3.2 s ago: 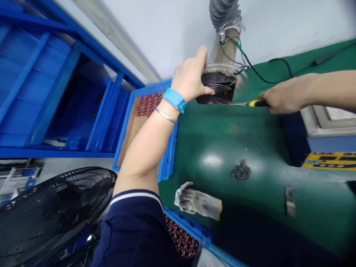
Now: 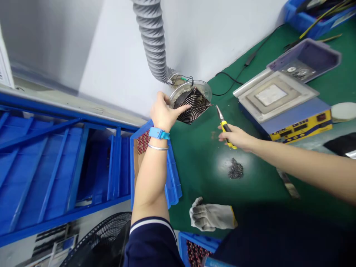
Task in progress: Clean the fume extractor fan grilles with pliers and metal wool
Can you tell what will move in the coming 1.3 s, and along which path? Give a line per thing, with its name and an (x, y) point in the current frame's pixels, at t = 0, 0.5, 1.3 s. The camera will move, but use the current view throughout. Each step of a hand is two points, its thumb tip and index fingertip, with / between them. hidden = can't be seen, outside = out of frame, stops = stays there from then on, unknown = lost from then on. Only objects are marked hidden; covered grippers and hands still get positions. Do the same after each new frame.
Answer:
fume extractor hood with fan grille and hose: (190, 99) (201, 105) (200, 107)
yellow-handled needle-nose pliers: (225, 126) (235, 134) (256, 169)
left hand: (186, 105)/(170, 98) (200, 117)/(181, 115) (179, 92)/(174, 91)
right hand: (219, 137)/(217, 130) (230, 139)/(224, 137) (258, 175)/(255, 164)

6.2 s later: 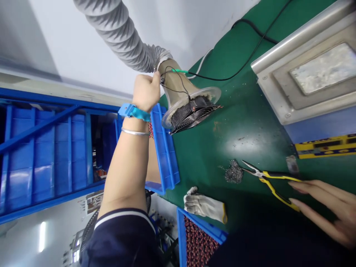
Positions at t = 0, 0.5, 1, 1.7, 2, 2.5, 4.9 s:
fume extractor hood with fan grille and hose: (188, 105) (187, 106) (195, 106) (207, 130) (209, 130) (213, 126) (177, 108)
left hand: (162, 66)/(156, 88) (167, 85)/(159, 96) (204, 107)/(200, 102) (212, 135)/(194, 117) (214, 134)/(197, 118) (216, 131)/(197, 116) (167, 105)/(175, 94)

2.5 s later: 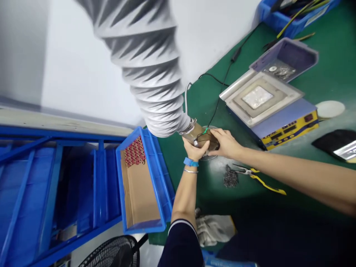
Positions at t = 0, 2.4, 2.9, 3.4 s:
fume extractor hood with fan grille and hose: (204, 140) (175, 128) (189, 140) (191, 140)
left hand: (208, 143)/(191, 133) (168, 124)/(171, 117) (183, 141)/(173, 134) (190, 135)/(178, 130)

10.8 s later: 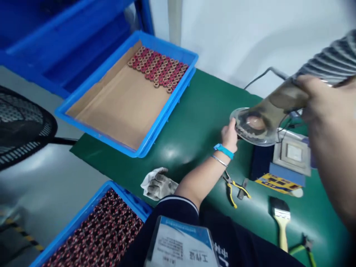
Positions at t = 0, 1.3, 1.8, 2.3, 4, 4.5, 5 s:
fume extractor hood with fan grille and hose: (258, 122) (302, 65) (353, 30) (347, 55) (318, 119) (319, 117) (318, 121)
left hand: (234, 118)/(235, 122) (294, 65)/(256, 75) outside/(288, 40) outside/(305, 56) (310, 128)/(291, 111) (228, 179)/(221, 157) (184, 201)/(171, 186)
right hand: (302, 75)/(322, 66) (345, 62)/(305, 75) outside/(337, 44) outside/(343, 56) (332, 93)/(333, 94) (336, 97)/(337, 96) (283, 194)/(272, 175)

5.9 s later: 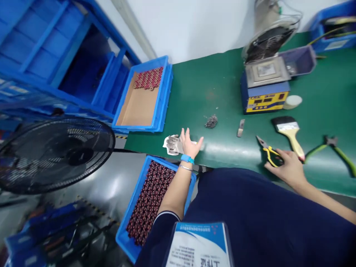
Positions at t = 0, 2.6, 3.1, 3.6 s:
yellow-handled needle-nose pliers: (268, 150) hidden (278, 159) (278, 159)
white work glove with yellow cuff: (180, 145) outside outside outside
left hand: (201, 137)/(187, 129) outside outside (307, 116)/(274, 132)

